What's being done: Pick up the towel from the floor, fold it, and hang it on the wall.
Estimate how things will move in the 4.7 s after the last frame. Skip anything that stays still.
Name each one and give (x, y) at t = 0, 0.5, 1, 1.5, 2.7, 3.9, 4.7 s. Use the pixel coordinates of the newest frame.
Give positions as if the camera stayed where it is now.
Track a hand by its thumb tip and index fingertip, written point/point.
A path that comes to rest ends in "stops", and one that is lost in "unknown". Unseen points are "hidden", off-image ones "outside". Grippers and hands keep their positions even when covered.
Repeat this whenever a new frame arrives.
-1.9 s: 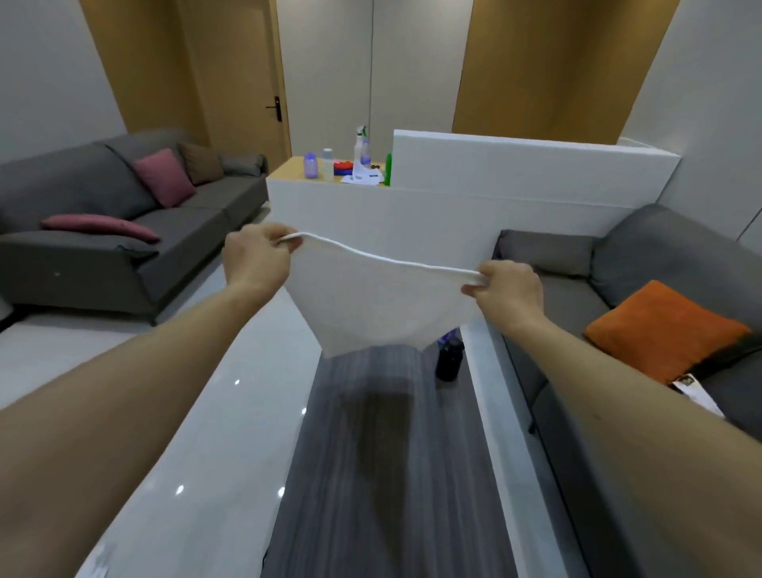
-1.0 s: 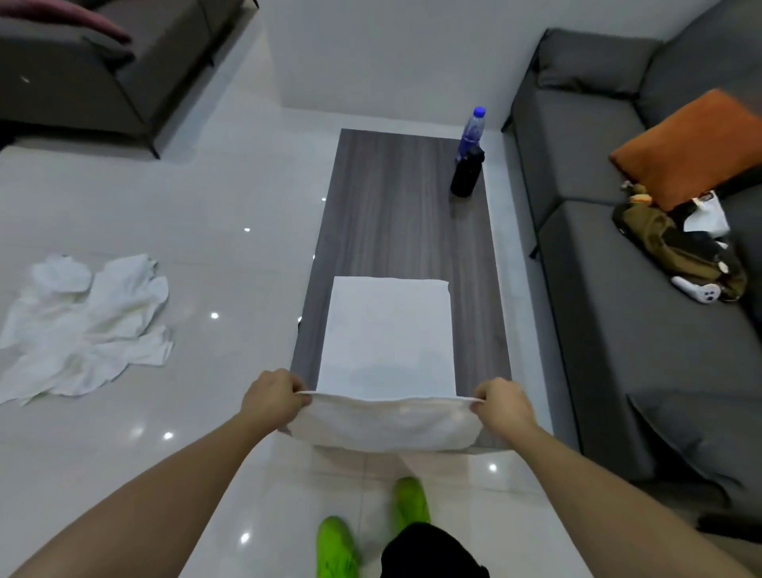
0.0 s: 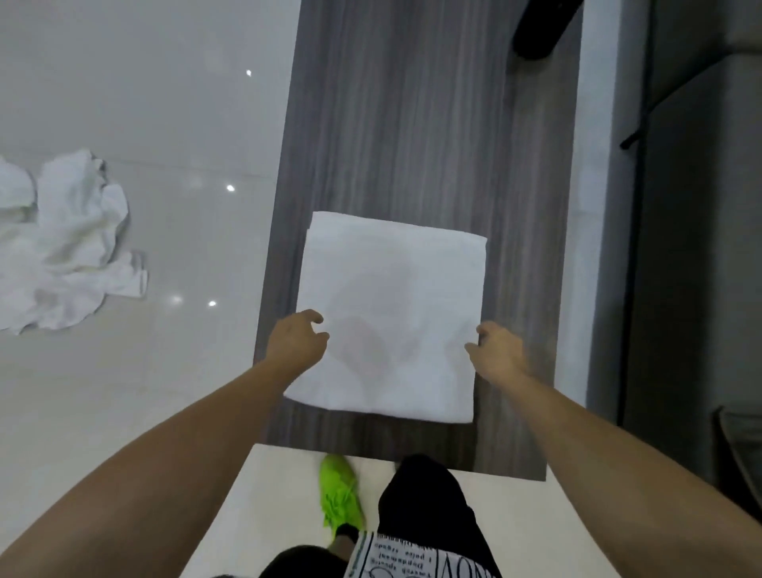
white towel: (391, 317) (392, 307) (382, 335) (376, 365) (357, 407) hidden hidden
left hand: (325, 331)/(319, 318) (298, 380)/(293, 381) (285, 413)/(287, 404) (284, 447)/(286, 439) (278, 491)/(277, 482) unknown
right hand: (469, 343)/(479, 331) (449, 377)/(480, 375) (472, 411)/(467, 411) (451, 452)/(460, 451) (386, 500)/(376, 479) unknown

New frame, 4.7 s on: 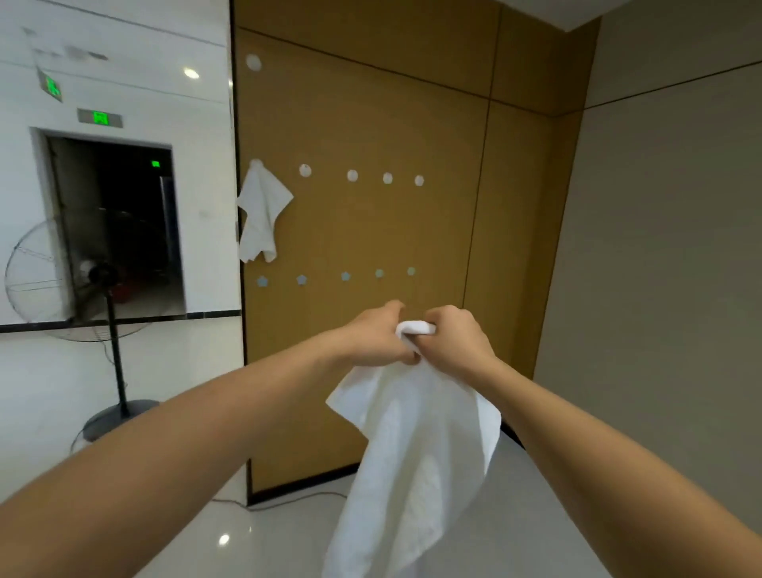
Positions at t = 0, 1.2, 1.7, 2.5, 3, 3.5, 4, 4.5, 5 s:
white towel: (411, 441) (329, 262) (325, 228) (310, 213) (311, 223) (310, 222) (306, 213) hidden hidden
left hand: (419, 357)/(405, 307) (319, 230)/(320, 230) (310, 190)/(314, 197) (308, 172)/(306, 174) (308, 186)/(305, 185) (306, 203)/(301, 190) (346, 234)/(347, 223) (486, 328)/(497, 317) outside
right hand: (417, 338)/(425, 347) (318, 229)/(326, 237) (320, 193)/(327, 200) (314, 173)/(309, 175) (312, 183)/(312, 179) (309, 204)/(309, 196) (351, 245)/(357, 232) (489, 343)/(511, 333) outside

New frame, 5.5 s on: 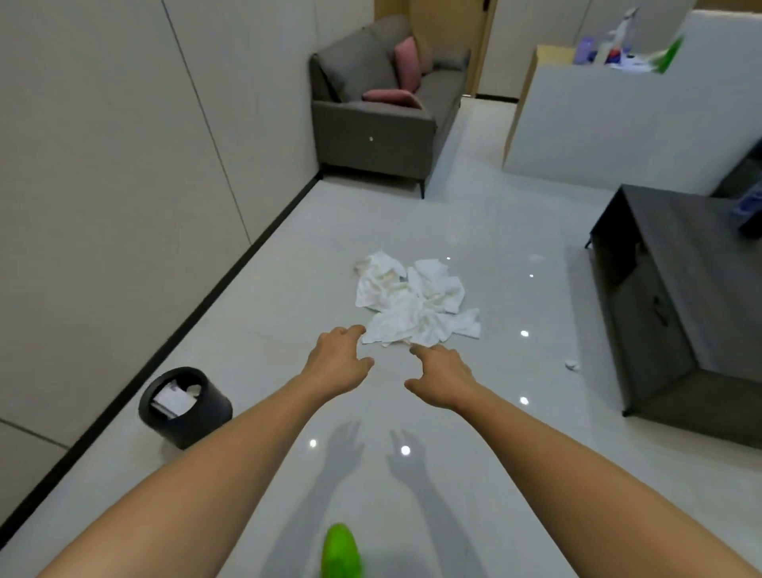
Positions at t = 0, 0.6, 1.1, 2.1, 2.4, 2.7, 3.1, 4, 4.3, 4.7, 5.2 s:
white towel: (395, 319) (395, 319) (395, 319) (396, 300) (413, 254) (469, 187) (621, 153) outside outside outside outside
left hand: (371, 357)/(361, 327) (352, 266)/(347, 255) (351, 249)/(348, 247) (365, 289)/(365, 288) (407, 234)/(408, 234) (498, 152)/(502, 151) (685, 88)/(698, 90) outside outside outside outside
right hand: (409, 382)/(414, 349) (385, 294)/(395, 283) (377, 274)/(387, 278) (394, 312)/(393, 311) (428, 249)/(425, 251) (497, 150)/(496, 157) (666, 97)/(663, 105) outside outside outside outside

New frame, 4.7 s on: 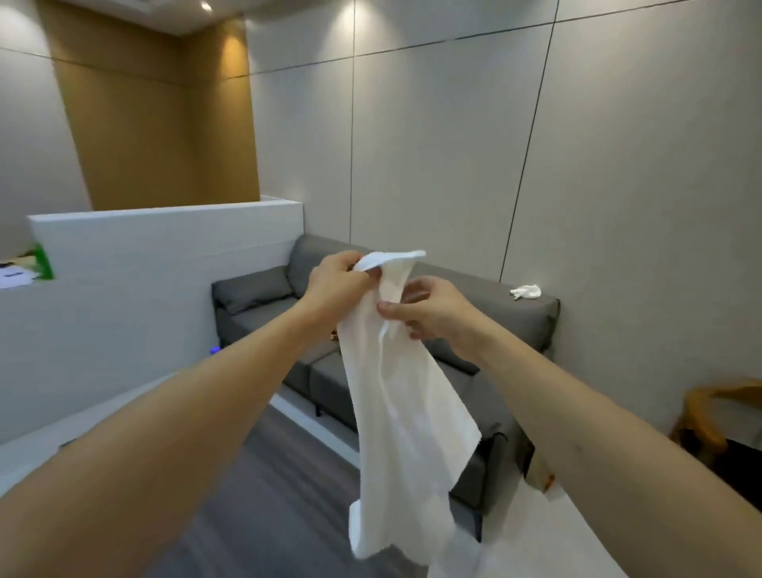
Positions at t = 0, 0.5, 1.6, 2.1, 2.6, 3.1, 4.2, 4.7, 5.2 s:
white towel: (405, 411) (311, 322) (282, 375) (332, 438) (296, 411) (248, 308) (342, 521) (306, 519) (298, 543)
left hand: (380, 268)/(383, 270) (286, 213)/(287, 219) (234, 356)/(235, 354) (249, 431)/(250, 429) (201, 360)/(201, 361) (173, 249)/(169, 246) (299, 561)/(298, 569) (226, 531)/(224, 539) outside
right hand: (376, 307)/(391, 302) (292, 237)/(303, 250) (342, 326)/(335, 330) (354, 356)/(352, 362) (304, 320)/(306, 326) (295, 239)/(290, 245) (384, 457)/(389, 464) (308, 437)/(310, 438) (346, 500)/(350, 501)

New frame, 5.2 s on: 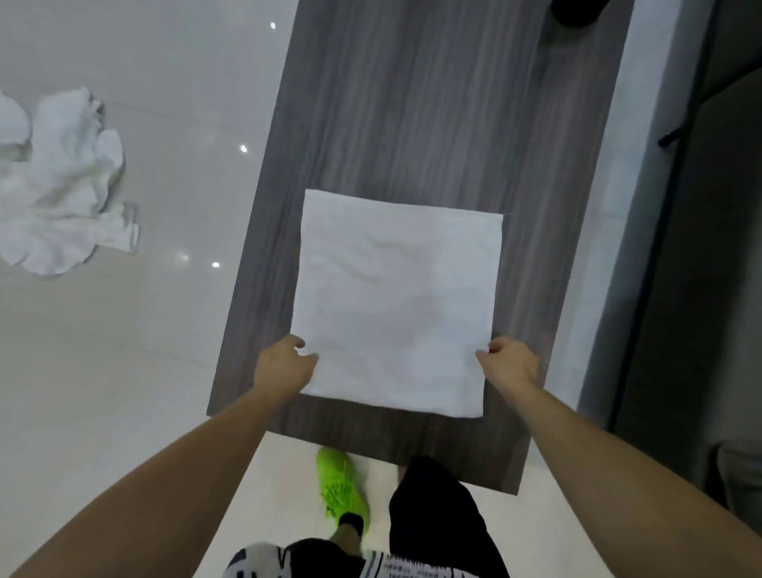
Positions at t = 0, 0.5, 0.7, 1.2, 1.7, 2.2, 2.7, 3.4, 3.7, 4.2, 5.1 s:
white towel: (396, 301) (395, 301) (389, 336) (359, 389) (228, 506) hidden hidden hidden hidden hidden hidden
left hand: (315, 354)/(301, 343) (299, 391)/(290, 387) (299, 433)/(288, 426) (293, 518)/(277, 505) outside unknown
right hand: (480, 348)/(487, 347) (476, 411)/(489, 403) (421, 441)/(447, 408) (378, 498)/(369, 465) outside/(20, 488) unknown

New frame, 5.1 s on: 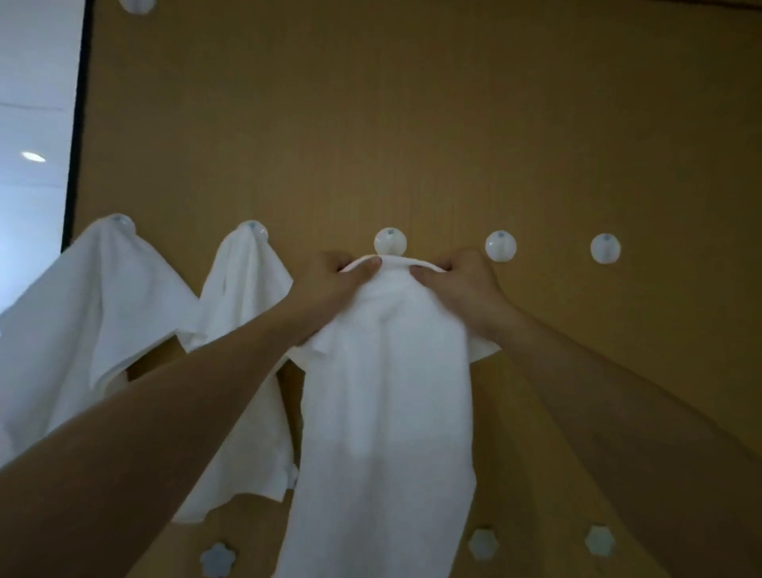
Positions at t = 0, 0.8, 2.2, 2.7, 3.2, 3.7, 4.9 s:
white towel: (387, 411) (387, 382) (348, 389) (281, 380) hidden hidden hidden
left hand: (377, 256)/(361, 287) (384, 243)/(392, 253) (354, 335)/(352, 304) (450, 543)/(479, 451) unknown
right hand: (414, 268)/(442, 286) (399, 246)/(389, 261) (386, 334)/(407, 311) outside/(625, 500) unknown

